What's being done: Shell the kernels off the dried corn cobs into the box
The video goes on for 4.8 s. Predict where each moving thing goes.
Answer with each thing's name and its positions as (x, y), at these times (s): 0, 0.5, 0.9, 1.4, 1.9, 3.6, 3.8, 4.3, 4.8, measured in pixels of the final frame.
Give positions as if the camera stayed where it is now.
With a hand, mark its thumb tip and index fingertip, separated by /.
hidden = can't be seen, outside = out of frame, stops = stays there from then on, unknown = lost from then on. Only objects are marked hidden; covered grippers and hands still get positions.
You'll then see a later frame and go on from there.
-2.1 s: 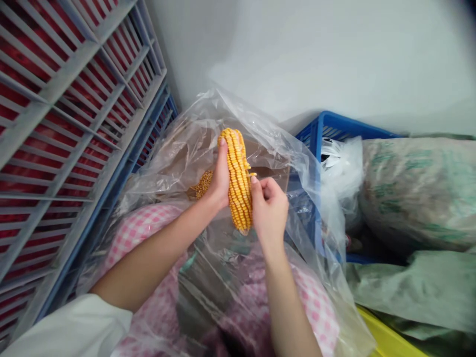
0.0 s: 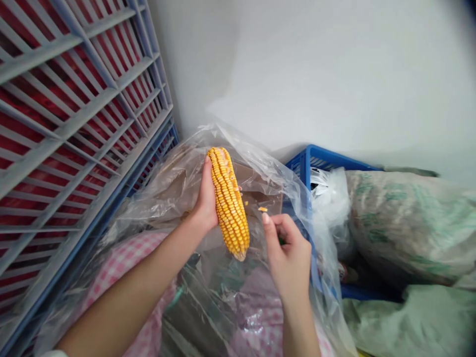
dried yellow corn cob: (229, 202) (233, 208) (232, 207) (227, 202) (228, 199) (223, 196) (232, 216) (229, 204) (231, 210)
small green-handled screwdriver: hidden hidden hidden (267, 224) (272, 242) hidden (246, 212) (255, 214) (264, 218)
left hand: (207, 160)/(232, 173) (216, 165)/(239, 176) (211, 166)/(234, 177) (203, 162)/(229, 175) (212, 152)/(240, 169) (203, 163)/(228, 169) (216, 171)/(237, 178) (214, 161)/(236, 173) (224, 164)/(244, 176)
right hand: (263, 222)/(263, 235) (252, 224)/(246, 224) (256, 231)/(243, 215) (270, 228)/(259, 220) (260, 240)/(253, 235) (247, 220)/(242, 225) (250, 216)/(246, 223) (253, 227)/(250, 235) (268, 219)/(263, 230)

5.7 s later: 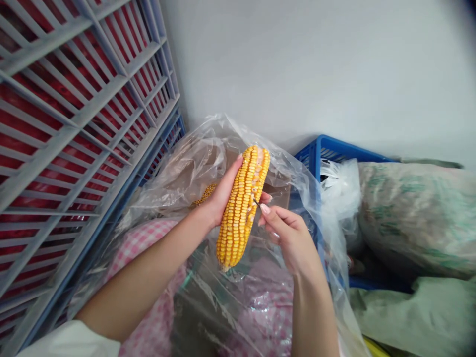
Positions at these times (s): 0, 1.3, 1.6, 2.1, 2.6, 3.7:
dried yellow corn cob: (242, 206) (233, 187) (236, 188) (237, 190) (238, 192) (242, 203)
small green-handled screwdriver: (260, 206) (264, 227) (271, 233) (274, 233) (271, 234) (253, 193)
left hand: (242, 158)/(265, 183) (221, 141)/(249, 159) (226, 143)/(251, 160) (228, 144)/(253, 161) (231, 147)/(254, 165) (225, 164)/(247, 176)
right hand: (263, 206)/(261, 226) (263, 226)/(266, 249) (264, 229)/(264, 250) (265, 229)/(266, 248) (263, 231)/(264, 250) (259, 201)/(259, 221)

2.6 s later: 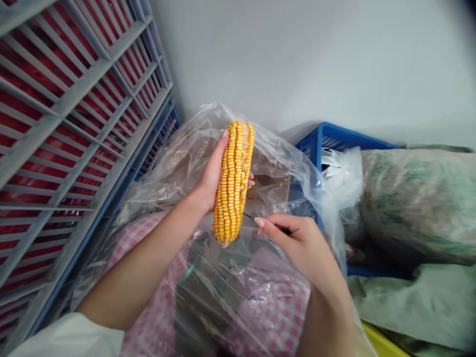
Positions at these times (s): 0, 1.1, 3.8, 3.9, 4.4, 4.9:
dried yellow corn cob: (234, 182) (239, 195) (229, 199) (225, 205) (235, 203) (240, 203)
small green-handled screwdriver: (268, 224) (249, 183) (263, 235) (258, 239) hidden hidden
large clear plastic sheet: (224, 250) (224, 250) (224, 250) (224, 250) (196, 268) (219, 247)
left hand: (225, 135)/(250, 154) (220, 154)/(243, 166) (232, 162)/(244, 176) (228, 165)/(241, 177) (235, 162)/(236, 168) (236, 162)/(248, 174)
right hand: (259, 221)/(261, 240) (255, 191)/(256, 211) (254, 237)/(247, 238) (252, 235)/(245, 236) (308, 215)/(297, 211) (244, 193)/(237, 193)

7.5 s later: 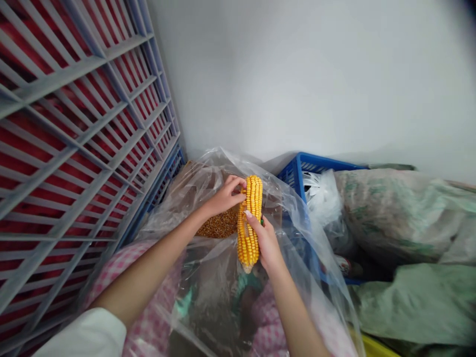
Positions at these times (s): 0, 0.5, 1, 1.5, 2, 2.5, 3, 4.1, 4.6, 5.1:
left hand: (244, 195)/(247, 190) (244, 185)/(245, 187) (239, 183)/(239, 192) (245, 194)/(247, 192) (242, 196)/(241, 197) (238, 195)/(241, 191) (241, 199)/(245, 196) (240, 201)/(241, 199) stops

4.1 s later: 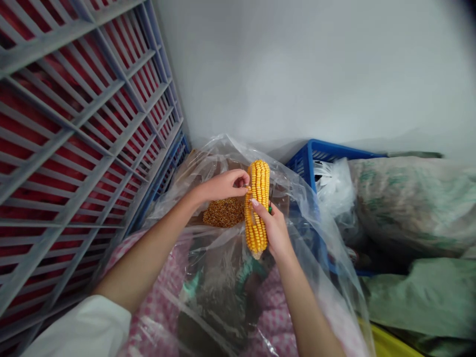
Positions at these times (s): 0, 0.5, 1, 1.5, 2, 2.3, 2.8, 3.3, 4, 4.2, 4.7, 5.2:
dried yellow corn cob: (257, 208) (259, 206) (259, 204) (258, 204) (259, 205) (260, 205) (263, 202) (266, 201) (263, 200) (263, 201) stops
small green-handled screwdriver: (271, 207) (271, 207) (271, 207) (272, 208) (272, 208) (273, 208) (276, 207) (280, 204) (278, 203) (276, 204) stops
left hand: (247, 189)/(248, 187) (252, 192)/(253, 188) (250, 191)/(251, 188) (249, 191)/(250, 188) (246, 188)/(251, 188) (249, 190)/(252, 187) (253, 189)/(251, 191) (251, 188)/(252, 186) (252, 190)/(255, 189) (255, 195)/(258, 196) (252, 200)/(257, 192) (250, 199)/(252, 199)
right hand: (255, 203)/(252, 200) (255, 201)/(254, 199) (254, 203)/(253, 198) (253, 203)/(253, 198) (254, 203)/(253, 199) (256, 201)/(254, 198) (257, 200)/(258, 199) (267, 194)/(262, 193) (265, 194)/(260, 194) (264, 195)/(259, 193) stops

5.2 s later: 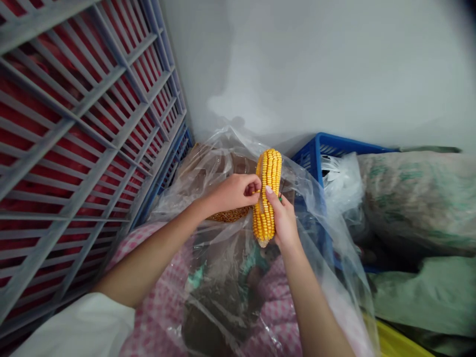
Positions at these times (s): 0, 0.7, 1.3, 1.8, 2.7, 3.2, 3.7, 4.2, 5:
dried yellow corn cob: (266, 196) (269, 196) (269, 195) (269, 195) (261, 196) (250, 196) (250, 199) (258, 216) (262, 225)
small green-handled screwdriver: (281, 199) hidden hidden hidden hidden (261, 201) (261, 202) (286, 192) (293, 204)
left hand: (257, 194)/(258, 193) (266, 186)/(259, 186) (265, 197)/(261, 186) (264, 188)/(258, 186) (257, 168)/(261, 177) (247, 167)/(256, 177) unknown
right hand: (268, 190)/(262, 190) (275, 187)/(264, 186) (274, 187)/(264, 186) (274, 188)/(263, 186) (267, 189)/(257, 188) (252, 194)/(250, 195) (249, 194)/(253, 193) (264, 187)/(273, 187) (272, 194)/(278, 193)

